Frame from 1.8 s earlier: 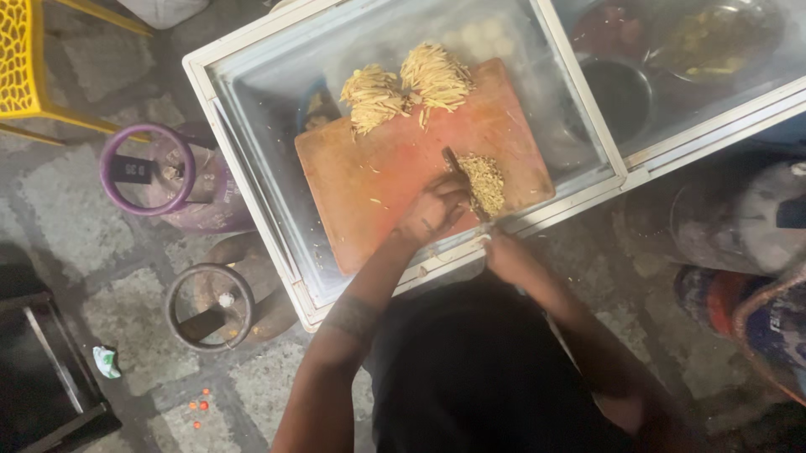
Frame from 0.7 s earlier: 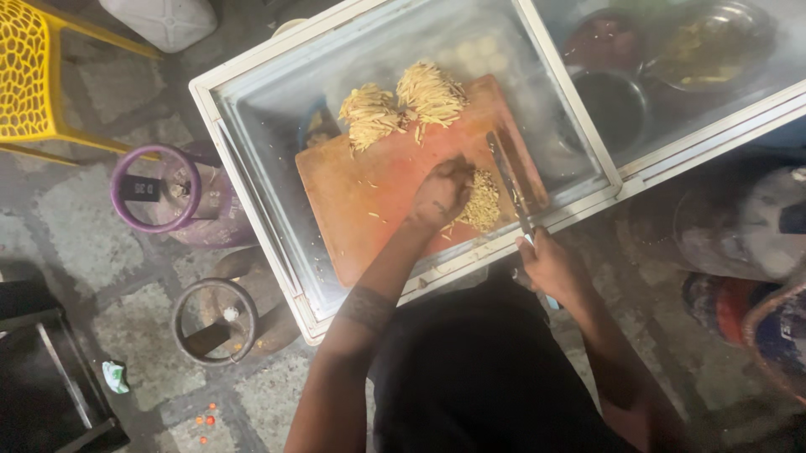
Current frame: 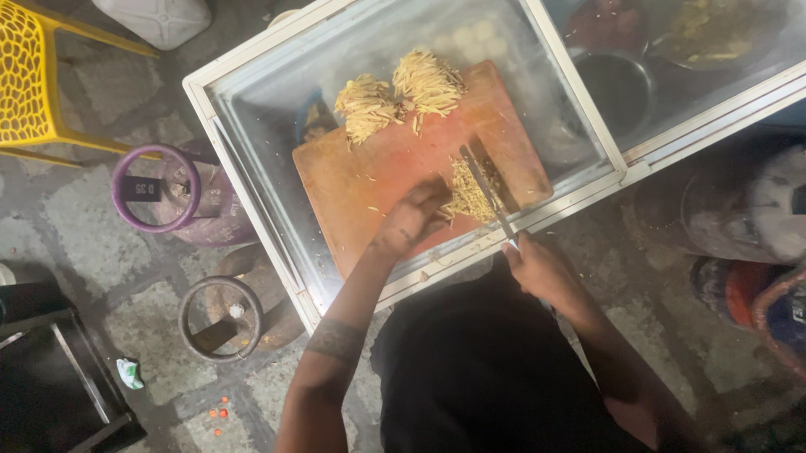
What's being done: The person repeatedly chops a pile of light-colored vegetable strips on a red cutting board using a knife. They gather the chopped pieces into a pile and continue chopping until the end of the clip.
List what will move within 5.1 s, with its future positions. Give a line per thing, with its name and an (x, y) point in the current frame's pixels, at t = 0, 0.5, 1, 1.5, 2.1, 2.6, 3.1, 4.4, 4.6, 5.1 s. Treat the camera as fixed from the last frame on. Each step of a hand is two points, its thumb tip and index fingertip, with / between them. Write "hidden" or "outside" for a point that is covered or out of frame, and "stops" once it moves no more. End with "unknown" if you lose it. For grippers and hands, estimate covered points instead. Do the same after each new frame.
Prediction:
kitchen knife with light blue handle: (501, 216) (498, 214) (494, 215) (484, 221) (479, 219) (477, 214) (485, 234) (486, 238) (471, 219) (480, 227)
small bunch of pale vegetable strips: (448, 210) (449, 209) (461, 212) stops
left hand: (444, 225)/(451, 198) (450, 231)/(452, 220) (462, 214)/(462, 204) (459, 215)/(463, 201) (461, 215)/(462, 208) (460, 217)/(462, 206) (455, 216)/(460, 207) (454, 216)/(458, 208) (456, 219)/(457, 212) (457, 214)/(460, 203)
right hand: (503, 244)/(516, 247) (501, 243)/(515, 248) (502, 245)/(514, 242) (499, 254)/(506, 251) (490, 249)/(495, 235) (488, 251)/(497, 239) (485, 260)/(495, 260) (484, 258)/(494, 247) (481, 253)/(492, 249) (487, 258)/(495, 245)

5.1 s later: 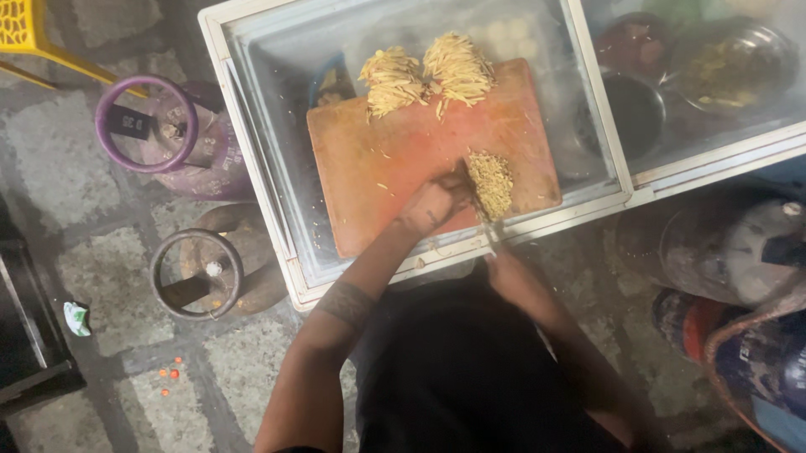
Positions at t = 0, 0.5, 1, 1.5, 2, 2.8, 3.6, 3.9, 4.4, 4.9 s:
kitchen knife with light blue handle: (485, 220) (496, 231) (490, 232) (475, 214) (480, 207) (499, 196) (551, 190) (542, 184) (547, 180) (550, 187)
pile of diced pale vegetable: (491, 182) (491, 182) (491, 182) (491, 182) (491, 182) (504, 177) (510, 168) stops
small bunch of pale vegetable strips: hidden hidden hidden hidden hidden hidden hidden hidden (393, 62) (370, 50)
left hand: (466, 204)/(471, 193) (461, 202)/(464, 197) (466, 201)/(466, 195) (463, 202)/(469, 193) (465, 205)/(479, 185) (483, 221)/(442, 170) (429, 92)/(393, 35) (422, 69)/(387, 50) (405, 54)/(388, 63) (383, 28)/(371, 64)
right hand: (487, 252)/(496, 241) (504, 260)/(514, 259) (491, 255)/(499, 243) (483, 250)/(492, 243) (486, 235)/(495, 232) (501, 218)/(511, 217) (541, 213)/(541, 225) (534, 209)/(536, 221) (538, 202)/(536, 208) (540, 214)/(538, 221)

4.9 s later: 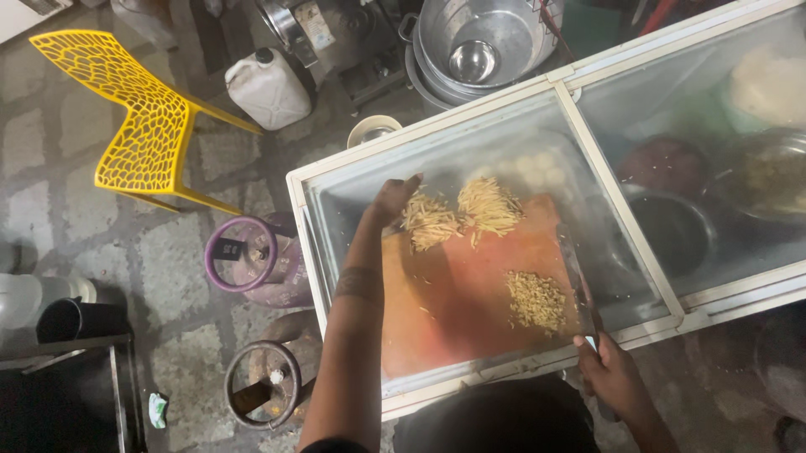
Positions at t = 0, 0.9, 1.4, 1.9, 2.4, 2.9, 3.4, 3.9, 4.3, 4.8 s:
kitchen knife with light blue handle: (586, 315) (551, 339) (529, 332) (514, 311) (510, 307) (520, 315) (503, 305) (531, 327) (529, 341) (506, 312)
small bunch of pale vegetable strips: (411, 191) (495, 312) (493, 316) (491, 322) (484, 322) (491, 327) (489, 324) (487, 327) stops
left hand: (420, 176)/(412, 200) (509, 329)/(483, 291) (495, 338)/(490, 303) (493, 356)/(481, 307) (468, 340)/(474, 311) (489, 356)/(481, 309) (488, 350)/(480, 309) (483, 341)/(484, 316) (486, 351)/(484, 310) (480, 334)/(485, 325)
right hand: (577, 344)/(577, 349) (548, 377)/(550, 379) (532, 367)/(545, 362) (505, 344)/(522, 335) (501, 333)/(506, 336) (516, 344)/(522, 336) (510, 330)/(517, 321) (527, 352)/(538, 350) (528, 369)/(537, 365) (492, 339)/(499, 343)

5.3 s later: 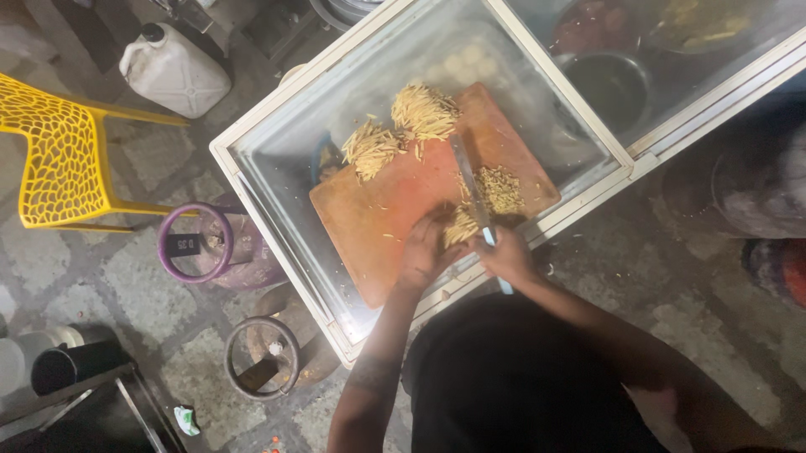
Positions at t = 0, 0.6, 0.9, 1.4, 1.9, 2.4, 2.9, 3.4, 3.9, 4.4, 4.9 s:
kitchen knife with light blue handle: (480, 214) (478, 220) (504, 246) (493, 228) (498, 226) (506, 230) (508, 228) (492, 234) (492, 221) (512, 244) (488, 225)
left hand: (464, 247)/(451, 222) (461, 238)/(457, 229) (460, 235)/(457, 227) (466, 236)/(463, 231) stops
right hand: (472, 243)/(477, 240) (492, 249)/(501, 231) (515, 277)/(521, 269) (510, 256)/(516, 244) (514, 267)/(524, 258) (519, 268)/(528, 260) (521, 264)/(528, 255) (507, 264)/(513, 254) (504, 251)/(517, 243) (516, 269)/(519, 262) (506, 252)/(512, 242)

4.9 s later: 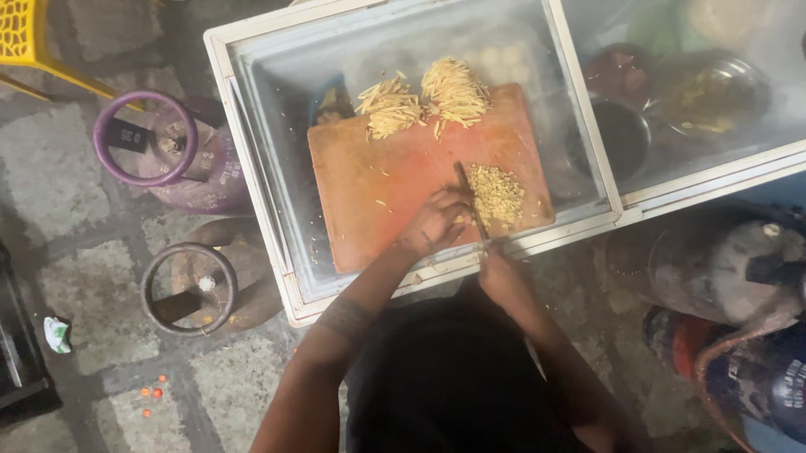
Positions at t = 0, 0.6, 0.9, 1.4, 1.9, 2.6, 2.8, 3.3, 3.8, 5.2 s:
kitchen knife with light blue handle: (480, 224) (491, 244) (491, 245) (482, 228) (476, 220) (480, 235) (473, 227) (484, 223) (482, 235) (469, 223)
right hand: (491, 255)/(497, 247) (487, 260)/(491, 244) (486, 265)/(488, 254) (491, 254)/(500, 247) (486, 261)/(493, 266) (485, 268)/(487, 258) (477, 258)/(482, 256) (479, 250)/(491, 262) (483, 259)/(490, 276) (467, 252)/(475, 258)

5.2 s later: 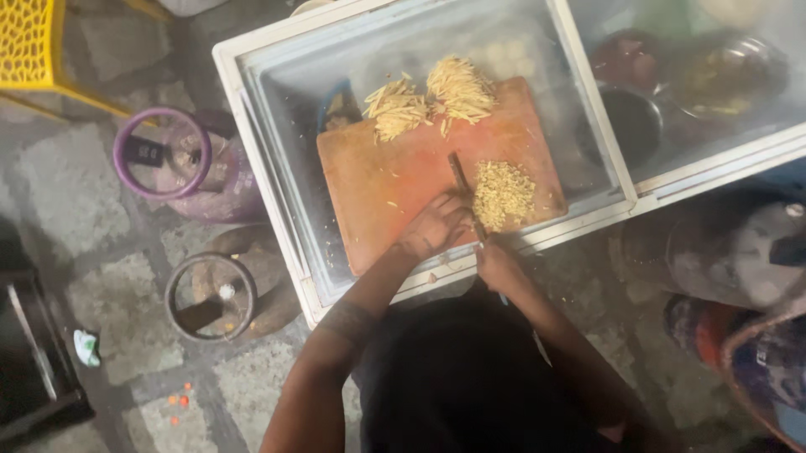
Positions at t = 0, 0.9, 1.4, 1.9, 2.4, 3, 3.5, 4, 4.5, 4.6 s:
kitchen knife with light blue handle: (476, 223) (501, 240) (494, 245) (477, 219) (476, 221) (481, 220) (495, 249) (475, 217) (494, 241) (498, 249)
right hand: (475, 252)/(484, 258) (517, 267)/(517, 267) (499, 265)/(497, 255) (495, 260)/(497, 263) (485, 249)/(488, 248) (500, 259)/(504, 256) (491, 263)/(489, 239) (484, 252)/(491, 255) (502, 268)/(510, 273) (498, 271)/(506, 274)

